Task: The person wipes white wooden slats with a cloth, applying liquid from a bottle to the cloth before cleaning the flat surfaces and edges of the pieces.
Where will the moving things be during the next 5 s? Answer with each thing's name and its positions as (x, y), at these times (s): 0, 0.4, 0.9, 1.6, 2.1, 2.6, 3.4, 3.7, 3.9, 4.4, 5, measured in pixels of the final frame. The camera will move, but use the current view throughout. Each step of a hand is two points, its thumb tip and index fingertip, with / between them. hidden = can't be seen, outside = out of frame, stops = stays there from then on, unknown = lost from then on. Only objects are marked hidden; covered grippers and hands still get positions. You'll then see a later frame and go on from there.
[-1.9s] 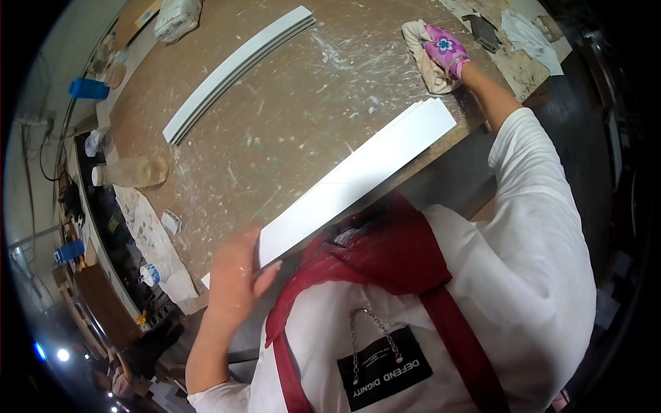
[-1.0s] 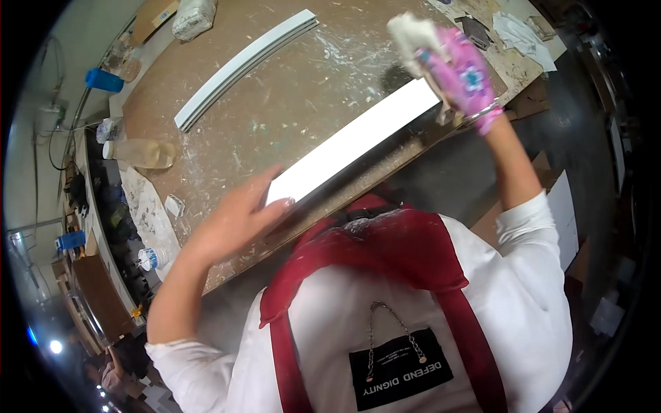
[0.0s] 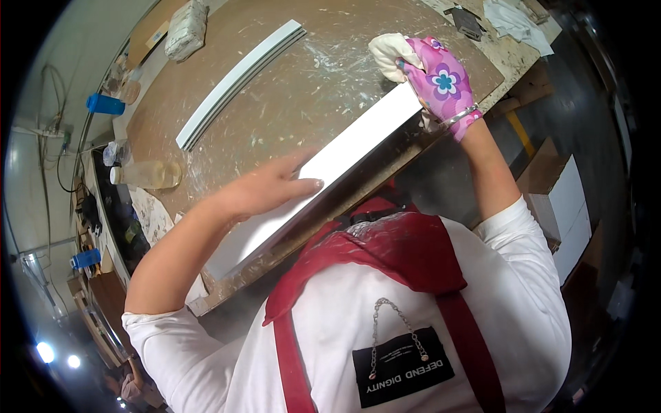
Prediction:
cream cleaning cloth: (391, 56) (391, 56) (389, 56) (390, 57) (386, 57) (391, 54) (392, 53) (393, 54) (383, 56) (288, 199) (427, 86)
thick stack of white slats: (322, 173) (320, 182) (316, 181) (314, 189) (312, 184) (316, 177) (308, 180) (310, 179) (305, 182) (339, 153) (315, 176)
left hand: (321, 186)/(313, 153) (364, 157)/(360, 127) (378, 125)/(368, 96) (363, 156)/(362, 125) (404, 118)/(395, 96) (323, 185)/(321, 148) (385, 138)/(382, 116) (402, 122)/(396, 110) (405, 107)/(396, 95) (286, 234)/(275, 188) (289, 222)/(275, 182)
right hand: (407, 65)/(405, 49) (406, 67)/(407, 53) (404, 68)/(404, 49) (404, 70)/(406, 47) (403, 69)/(405, 51) (404, 62)/(409, 56) (405, 65)/(410, 54) (406, 67)/(410, 51) (398, 66)/(401, 55) (356, 182)/(344, 153) (448, 119)/(438, 92)

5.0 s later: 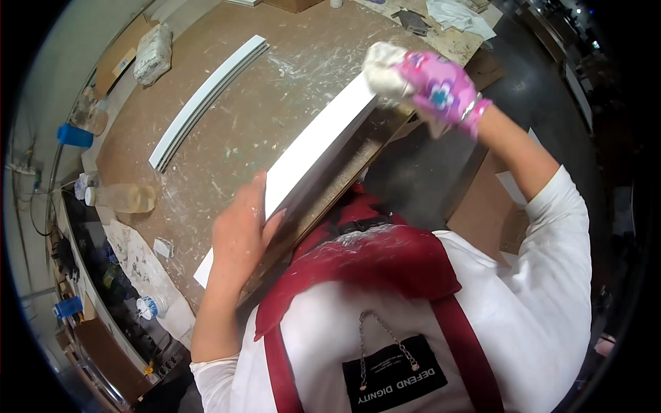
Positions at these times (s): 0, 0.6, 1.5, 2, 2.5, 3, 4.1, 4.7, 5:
cream cleaning cloth: (388, 72) (454, 50) (201, 219) (298, 64) (245, 125) (301, 69) (280, 87) (338, 49) (352, 68)
thick stack of white slats: (294, 176) (313, 191) stops
thin bunch of white slats: (201, 95) (201, 95) (201, 95) (206, 99) (247, 137) (248, 130) (237, 141) (249, 140) (244, 125)
left hand: (278, 215)/(261, 173) (224, 209)/(209, 176) (221, 282)/(186, 244) (174, 166)/(159, 155) (227, 194)/(211, 182) (222, 199)/(205, 183) (203, 193)/(220, 191) (206, 207)/(194, 202) (216, 197)/(206, 182)
right hand: (411, 97)/(398, 76) (455, 35)/(449, 24) (212, 200)/(192, 197) (282, 57)/(284, 53) (262, 127)/(262, 124) (309, 60)/(301, 55) (289, 93)/(262, 83) (325, 44)/(325, 42) (347, 63)/(342, 58)

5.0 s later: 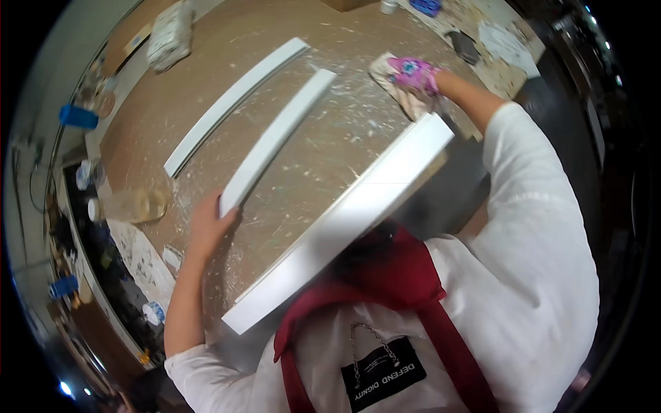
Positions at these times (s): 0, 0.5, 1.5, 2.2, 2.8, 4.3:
cream cleaning cloth: (398, 88) (387, 69) (397, 86) (279, 121) (329, 85) (387, 75)
thin bunch of white slats: (274, 137) (331, 181) (342, 246) stops
thin bunch of white slats: (231, 98) (231, 98) (237, 105) (260, 148) (247, 164) (215, 148)
white wooden slat: (234, 102) (234, 102) (243, 110) (249, 115) stops
left hand: (236, 214)/(225, 194) (237, 309)/(218, 272) (194, 188)/(183, 169) (235, 229)/(219, 216) (236, 235)/(220, 220) (191, 232)/(176, 213)
right hand: (394, 82)/(389, 75) (395, 79)/(391, 72) (399, 81)/(394, 73) (283, 129)/(289, 125) (306, 84)/(305, 84) (367, 63)/(364, 58)

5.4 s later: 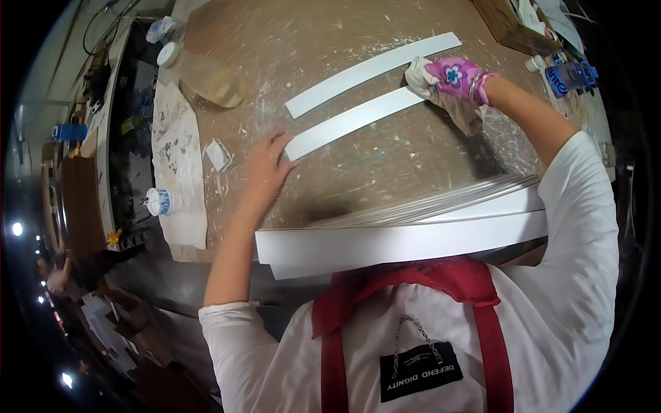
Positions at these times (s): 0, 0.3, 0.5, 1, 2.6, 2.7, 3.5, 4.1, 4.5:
cream cleaning cloth: (444, 98) (433, 64) (377, 64) (365, 65) (297, 149) (400, 98) (481, 59) (421, 83) (397, 112)
clear bottle with white cap: (205, 76) (205, 76) (212, 60) (258, 54) (224, 70) stops
thin bunch of white slats: (364, 114) (335, 121) (335, 121) (335, 121) (385, 103) (366, 115) (373, 107) (361, 118) (360, 120)
left hand: (288, 160)/(285, 133) (224, 85)/(194, 76) (236, 71)/(212, 59) (241, 64)/(260, 27) (305, 161)/(280, 125) (298, 163)/(275, 128) (288, 147)/(292, 150) (294, 147)/(313, 160) (290, 151)/(306, 165)
right hand: (438, 83)/(440, 79) (420, 40)/(418, 42) (371, 23)/(361, 27) (378, 39)/(359, 49) (333, 157)/(323, 148) (393, 99)/(393, 95) (473, 38)/(468, 40) (403, 101)/(399, 99) (377, 109)/(379, 106)

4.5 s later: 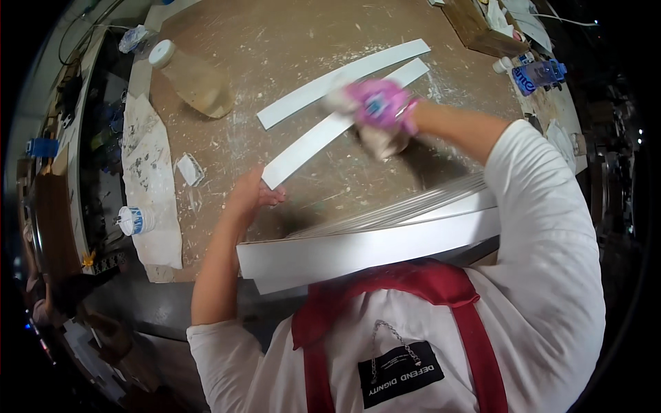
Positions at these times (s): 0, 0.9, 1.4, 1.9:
cream cleaning cloth: (367, 119) (462, 101) (454, 101) (428, 120)
thin bunch of white slats: (330, 129) (367, 121) (367, 124) (359, 127)
left hand: (260, 164)/(277, 177) (294, 163)/(292, 138) stops
right hand: (348, 116)/(348, 114) (461, 84)/(454, 82) (453, 113)/(456, 111) (434, 110)/(432, 106)

